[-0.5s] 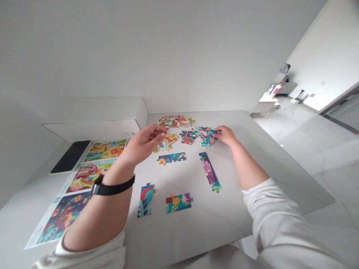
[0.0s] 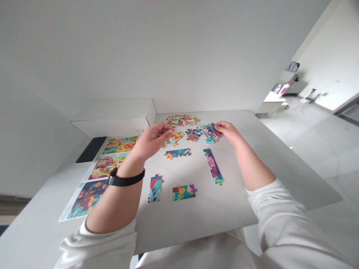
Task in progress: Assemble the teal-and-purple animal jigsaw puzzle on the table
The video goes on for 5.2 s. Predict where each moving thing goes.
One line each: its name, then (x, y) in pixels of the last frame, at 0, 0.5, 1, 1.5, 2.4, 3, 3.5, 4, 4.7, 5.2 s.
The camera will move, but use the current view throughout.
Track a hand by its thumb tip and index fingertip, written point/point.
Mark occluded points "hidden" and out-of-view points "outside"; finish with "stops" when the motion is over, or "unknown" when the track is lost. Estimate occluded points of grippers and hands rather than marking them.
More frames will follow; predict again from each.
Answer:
blue and teal edge puzzle piece: (211, 127) (195, 135) (188, 137) (192, 137) (196, 150) (203, 151) (207, 150) (208, 152) (206, 151) (205, 152)
blue puzzle strip with orange flower: (178, 153) (178, 153) (178, 153) (178, 153) (181, 153) (186, 155) (189, 154) stops
left hand: (176, 131)/(173, 132) (185, 137)/(182, 140) (187, 139)/(181, 142) (183, 143)/(181, 140) (174, 156)/(180, 151) (177, 157)/(184, 154) (179, 158)/(185, 155) (179, 158)/(185, 155) (181, 158)/(191, 153) (183, 157)/(192, 155)
right hand: (212, 127)/(215, 128) (197, 134)/(198, 134) (189, 141)/(187, 131) (196, 141)/(192, 137) (196, 154)/(194, 152) (200, 157)/(197, 153) (206, 153)/(200, 151) (211, 156)/(205, 154) (210, 157)/(203, 154) (207, 158)/(202, 155)

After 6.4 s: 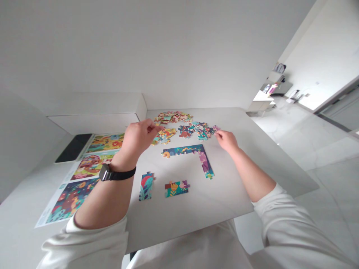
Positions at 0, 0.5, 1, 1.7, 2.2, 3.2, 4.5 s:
dark puzzle piece with red flower: hidden hidden (211, 130) (196, 127) (167, 127) (150, 145) (148, 169)
left hand: (160, 127)/(155, 132) (160, 128)/(159, 127) (159, 128)/(158, 127) (156, 125)/(151, 132) (165, 130)/(161, 131) (150, 141)/(149, 143) (145, 170)/(145, 169)
right hand: (216, 135)/(213, 135) (211, 140)/(210, 138) (209, 131)/(211, 128) (198, 126)/(200, 123) (167, 126)/(170, 123) (162, 149)/(154, 143) (158, 174)/(151, 173)

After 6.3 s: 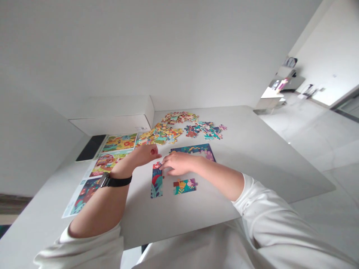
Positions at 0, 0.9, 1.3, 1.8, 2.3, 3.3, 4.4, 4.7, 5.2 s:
green floral corner puzzle piece: hidden hidden hidden (208, 128) (196, 129) (206, 167) (213, 168) (222, 181) (221, 180)
left hand: (160, 156)/(154, 156) (162, 144)/(163, 138) (164, 145)/(165, 138) (165, 147)/(167, 140) (167, 146)/(168, 141) (209, 169)/(198, 168) (203, 169)/(201, 165) (215, 189)/(220, 183) (215, 194)/(222, 189)
right hand: (167, 173)/(160, 173) (205, 131)/(204, 126) (216, 131)/(212, 128) (205, 132)/(207, 128) (200, 135)/(196, 127) (209, 163)/(209, 163) (217, 169)/(214, 165) (225, 182)/(222, 178) (223, 183)/(219, 179)

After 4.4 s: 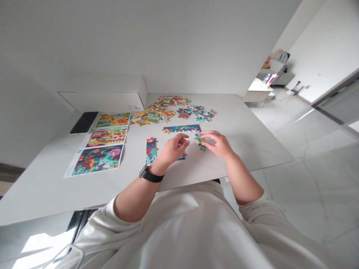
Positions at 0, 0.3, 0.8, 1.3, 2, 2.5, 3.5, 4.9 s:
green floral corner puzzle piece: (199, 138) (205, 150) (204, 151) (204, 151) (204, 151) (204, 152) stops
left hand: (191, 142)/(189, 140) (199, 158)/(204, 154) (200, 163)/(206, 160) (198, 163)/(205, 159) (198, 164)/(205, 157) (199, 168)/(205, 159) (161, 105)/(164, 105) (162, 111)/(165, 108)
right hand: (202, 142)/(200, 139) (209, 155)/(207, 152) (207, 157)/(205, 154) (207, 156)/(204, 154) (207, 156)/(203, 155) (207, 157)/(204, 156) (202, 111)/(201, 110) (200, 116)/(202, 114)

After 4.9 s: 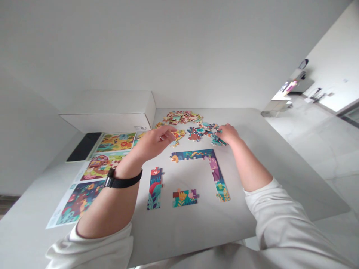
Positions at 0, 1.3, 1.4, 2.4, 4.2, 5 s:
blue patterned puzzle piece: (219, 132) (212, 131) (212, 130) (198, 134) hidden hidden
left hand: (173, 139)/(176, 133) (173, 138)/(176, 132) (174, 138)/(176, 132) (184, 140)/(186, 135) unknown
right hand: (214, 135)/(217, 132) (214, 134)/(213, 134) (215, 133)/(213, 133) (199, 138)/(194, 132) (206, 127)/(204, 128) (181, 134)/(190, 143)

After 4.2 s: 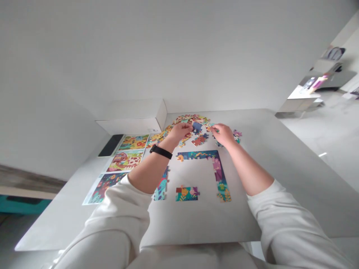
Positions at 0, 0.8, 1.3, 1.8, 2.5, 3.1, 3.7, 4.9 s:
navy corner puzzle piece: hidden (182, 135) (175, 140) (167, 148) (165, 156) (165, 157) (164, 160) (165, 155)
right hand: (211, 129)/(209, 130) (182, 134)/(192, 142) (182, 140)/(182, 138) (173, 151)/(168, 146) (175, 157)/(169, 157) (174, 161)/(168, 159) (173, 164)/(167, 163) (171, 164)/(166, 159)

